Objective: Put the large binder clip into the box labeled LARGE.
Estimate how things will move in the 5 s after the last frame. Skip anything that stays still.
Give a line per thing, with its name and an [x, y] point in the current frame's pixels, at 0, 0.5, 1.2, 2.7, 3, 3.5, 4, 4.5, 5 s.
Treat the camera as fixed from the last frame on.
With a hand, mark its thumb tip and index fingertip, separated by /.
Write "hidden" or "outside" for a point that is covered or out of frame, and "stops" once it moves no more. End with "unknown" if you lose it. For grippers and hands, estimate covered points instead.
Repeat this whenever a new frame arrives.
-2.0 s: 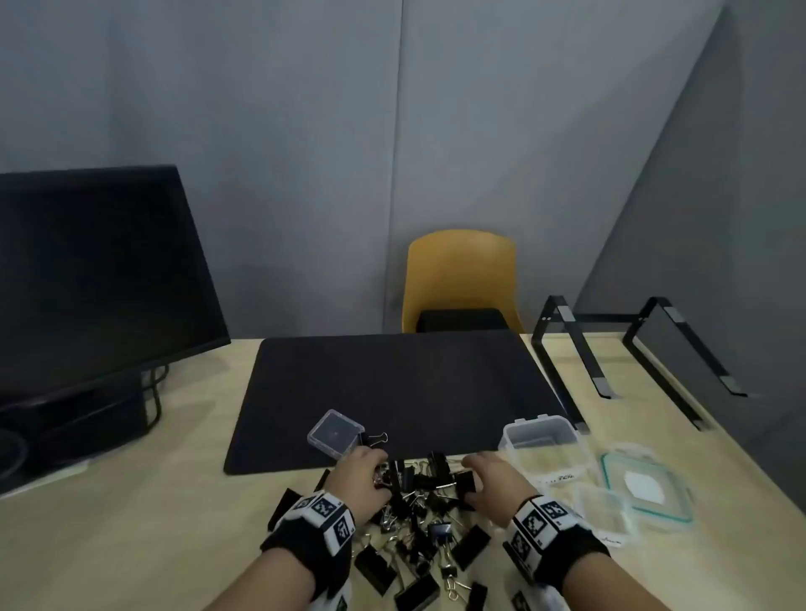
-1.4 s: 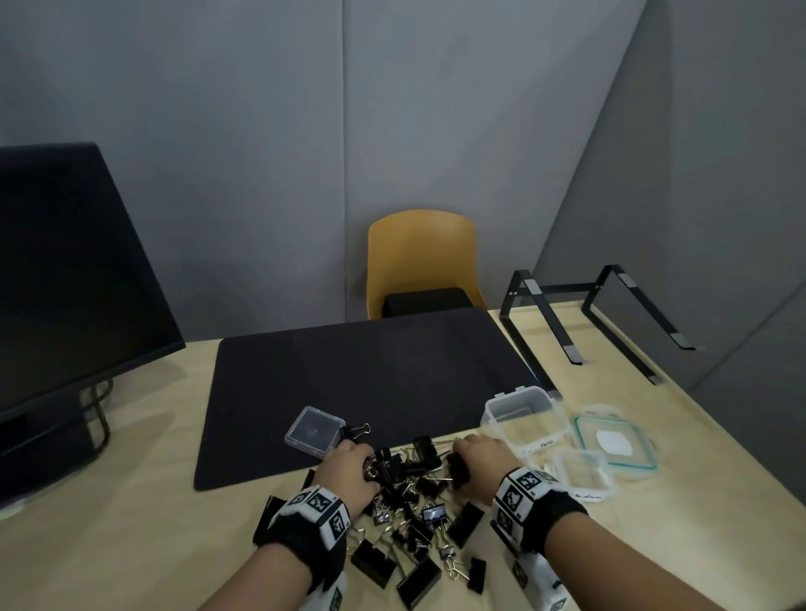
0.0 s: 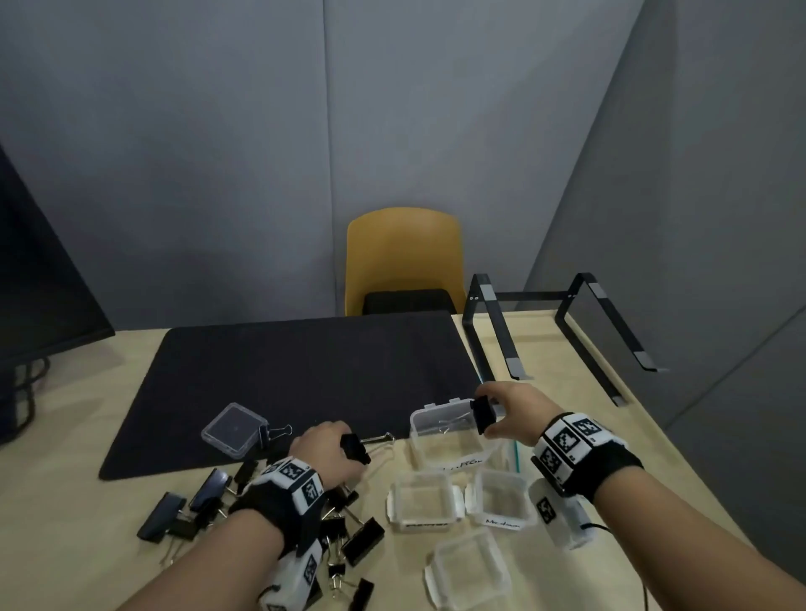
large black binder clip: [482, 415] [473, 436] stops
large black binder clip: [355, 448] [365, 433] [421, 424] [427, 446] stops
large black binder clip: [363, 540] [363, 540] [363, 540] [363, 540] [363, 540] [363, 540] [357, 544] [359, 531] [384, 494]
left hand: [364, 466]/[352, 432] [378, 450]/[364, 422] [433, 442]/[424, 405] [417, 447]/[409, 410] [345, 453]/[346, 424] [272, 507]/[287, 477] [254, 516]/[279, 476] [267, 515]/[290, 464] [285, 521]/[297, 471]
right hand: [484, 433]/[475, 402] [476, 443]/[467, 426] [478, 447]/[473, 406] [470, 427]/[471, 386] [431, 431]/[427, 408] [347, 537]/[364, 510] [325, 564]/[366, 525] [324, 546]/[367, 521] [362, 512]/[387, 493]

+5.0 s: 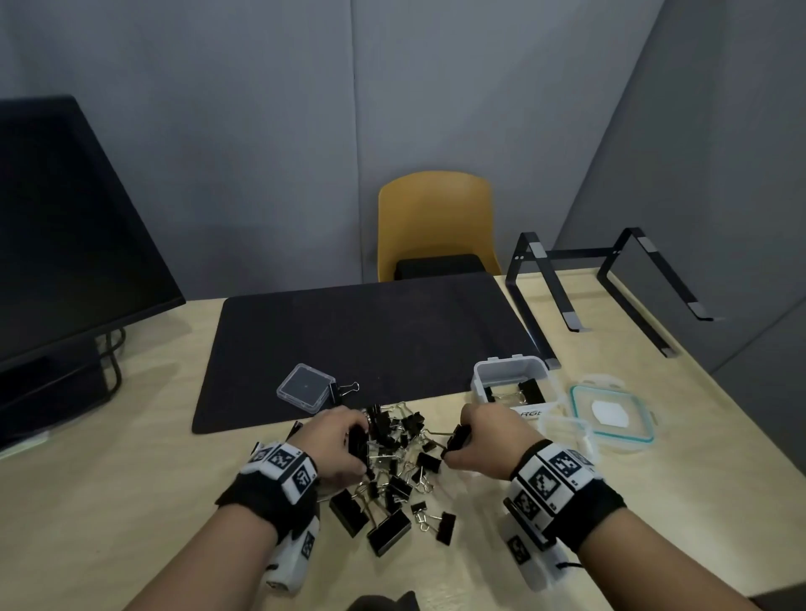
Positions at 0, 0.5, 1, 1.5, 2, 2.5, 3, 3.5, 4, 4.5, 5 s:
large black binder clip: [458, 438] [515, 383] [530, 377] [513, 386] [518, 389] [518, 387] stops
large black binder clip: [358, 443] [401, 407] [435, 385] [467, 371] [485, 387] [497, 388] [493, 393] stops
left hand: [370, 464]/[373, 421] [424, 424]/[414, 387] [456, 398]/[438, 361] [488, 387]/[474, 348] [500, 400]/[496, 374] [511, 396]/[508, 381] [498, 392]/[499, 386] [496, 396]/[495, 382] [488, 387]/[479, 369] [341, 424]/[349, 410] [254, 478]/[277, 427]
right hand: [446, 452]/[465, 436] [517, 397]/[519, 371] [541, 387]/[529, 364] [539, 387]/[526, 376] [536, 387]/[522, 385] [536, 383]/[521, 381] [528, 384]/[523, 377] [533, 393]/[523, 384] [521, 375]/[509, 364] [422, 412]/[416, 402] [338, 442]/[331, 428]

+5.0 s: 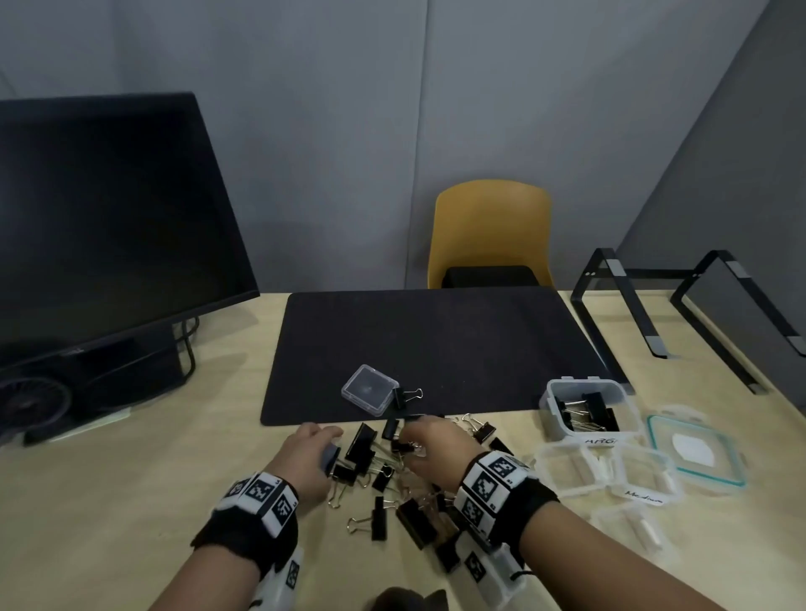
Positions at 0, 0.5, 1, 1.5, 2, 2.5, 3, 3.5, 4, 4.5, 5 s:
large black binder clip: [329, 459] [325, 460] [331, 440] [410, 413] [495, 400] [533, 399] [561, 394] [574, 410] [574, 411] [565, 414] [567, 413]
large black binder clip: [360, 446] [357, 445] [392, 399] [492, 380] [609, 378] [613, 404] [608, 405] [615, 412] stops
left hand: [320, 477]/[341, 427] [329, 484]/[336, 444] [349, 464]/[342, 426] [435, 432]/[419, 393] [521, 416]/[496, 381] [559, 415]/[531, 378] [581, 412]/[559, 372] [590, 428]/[568, 406] [591, 420]/[580, 398] [574, 410]/[571, 400] [579, 412]/[573, 390]
right hand: [408, 450]/[399, 434] [353, 455]/[360, 428] [377, 406]/[382, 390] [486, 380]/[511, 399] [605, 377]/[611, 374] [610, 406]/[611, 394] [620, 411]/[607, 392] [622, 414]/[604, 392] [621, 415]/[605, 393] [617, 417]/[603, 397] [622, 417]/[591, 396]

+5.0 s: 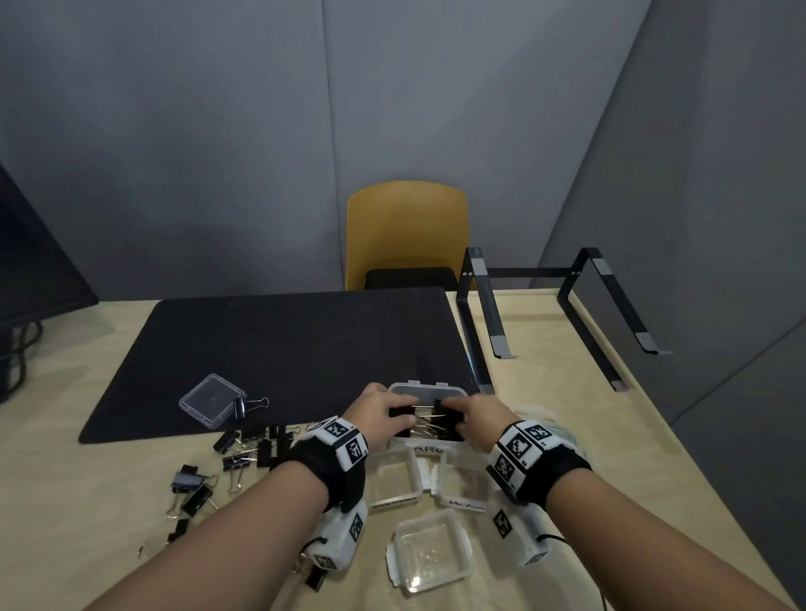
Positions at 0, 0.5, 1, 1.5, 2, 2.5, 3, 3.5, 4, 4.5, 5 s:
large black binder clip: [224, 544] [224, 544] [224, 544] [224, 544] [224, 544] [227, 540] [208, 487] [272, 434] [334, 418] [343, 412] [351, 408]
large black binder clip: [265, 569] [265, 569] [265, 569] [265, 569] [265, 569] [264, 557] [279, 531] [375, 446] [436, 421] [423, 421] [412, 421]
left hand: [413, 416]/[417, 394] [410, 418]/[401, 381] [304, 430]/[305, 415] [184, 480]/[210, 451] [194, 512]/[206, 473] [222, 569]/[226, 508] [213, 499]/[211, 492] [284, 436]/[285, 420] [346, 418]/[340, 405] [359, 412]/[352, 400] [368, 410]/[361, 397]
right hand: [459, 420]/[437, 399] [459, 406]/[449, 384] [376, 411]/[374, 400] [273, 473]/[276, 460] [220, 531]/[224, 492] [209, 596]/[254, 530] [248, 542]/[275, 511] [362, 452]/[383, 448] [428, 420]/[448, 424] [423, 419]/[435, 427] [438, 420]/[431, 430]

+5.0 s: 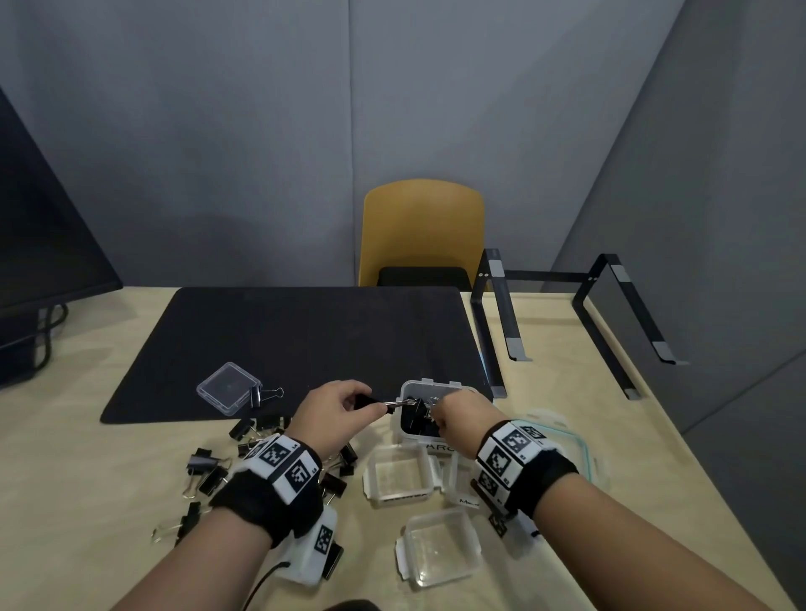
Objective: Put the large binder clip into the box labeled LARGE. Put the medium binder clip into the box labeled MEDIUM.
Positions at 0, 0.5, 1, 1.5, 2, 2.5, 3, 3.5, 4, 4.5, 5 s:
large black binder clip: [366, 402] [381, 393] [426, 401] [430, 408] stops
large black binder clip: [426, 418] [433, 420] [450, 426] hidden hidden hidden hidden hidden hidden hidden hidden
medium black binder clip: hidden hidden hidden hidden hidden hidden hidden hidden hidden [338, 450] [332, 478]
left hand: [383, 404]/[377, 392] [399, 402]/[390, 375] [436, 413]/[439, 385] [435, 403]/[438, 396] [433, 407]/[440, 397] [430, 415]/[440, 397] [426, 426]/[437, 395] [422, 430]/[414, 381] [311, 431]/[315, 404] [219, 481]/[237, 442] [195, 477]/[228, 449]
right hand: [451, 419]/[444, 428] [460, 410]/[447, 417] [474, 407]/[464, 396] [470, 406]/[464, 402] [461, 405]/[468, 404] [452, 417]/[463, 397] [451, 424]/[460, 398] [450, 412]/[462, 387] [385, 433]/[386, 421] [324, 484]/[323, 462] [333, 481]/[328, 465]

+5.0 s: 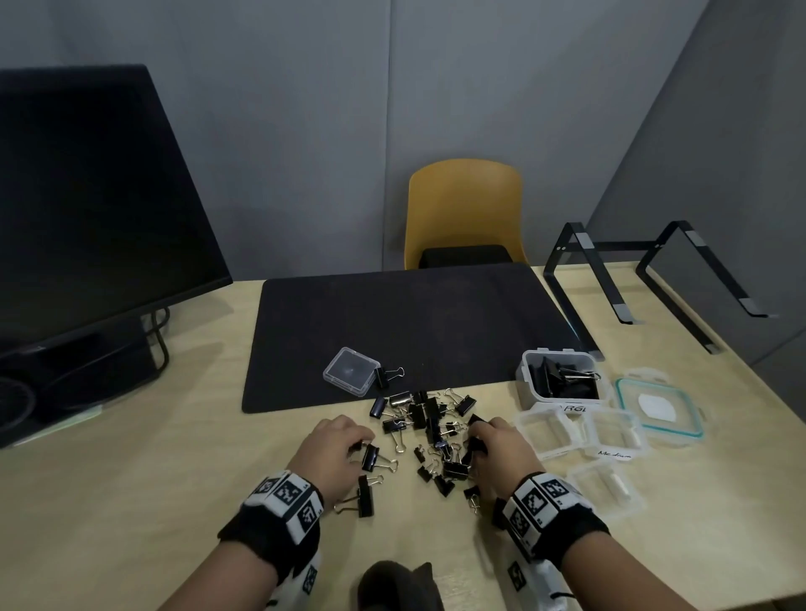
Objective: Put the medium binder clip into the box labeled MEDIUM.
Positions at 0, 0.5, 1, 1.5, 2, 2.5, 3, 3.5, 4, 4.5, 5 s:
medium black binder clip: [476, 443] [482, 427] [552, 412] [556, 428] [555, 438] [551, 436] [551, 436] [551, 436] hidden hidden hidden
medium black binder clip: [370, 457] [373, 451] [424, 434] [497, 426] [536, 429] [527, 435] [526, 435] [526, 435] [526, 435] [526, 435] hidden
medium black binder clip: [455, 471] [455, 471] [455, 471] [455, 471] [455, 471] [455, 471] [455, 471] [452, 468] [487, 439] [556, 430] [558, 432]
medium black binder clip: hidden hidden hidden hidden hidden hidden [436, 431] [434, 430] [431, 430] [471, 416] [527, 430]
left hand: [358, 453]/[378, 426] [379, 455]/[386, 430] [438, 439]/[433, 417] [517, 432]/[506, 409] [551, 434]/[547, 406] [533, 433]/[526, 414] [424, 439]/[427, 409] [432, 440]/[432, 404] [434, 436]/[438, 405] [479, 421]/[472, 393] [534, 433]/[528, 406]
right hand: [482, 446]/[468, 433] [477, 428]/[477, 420] [551, 415]/[558, 409] [561, 423]/[560, 418] [568, 422]/[562, 418] [564, 419]/[554, 410] [489, 445]/[479, 436] [466, 468]/[455, 454] [498, 436]/[485, 427] [568, 414]/[546, 419] [576, 420]/[551, 415]

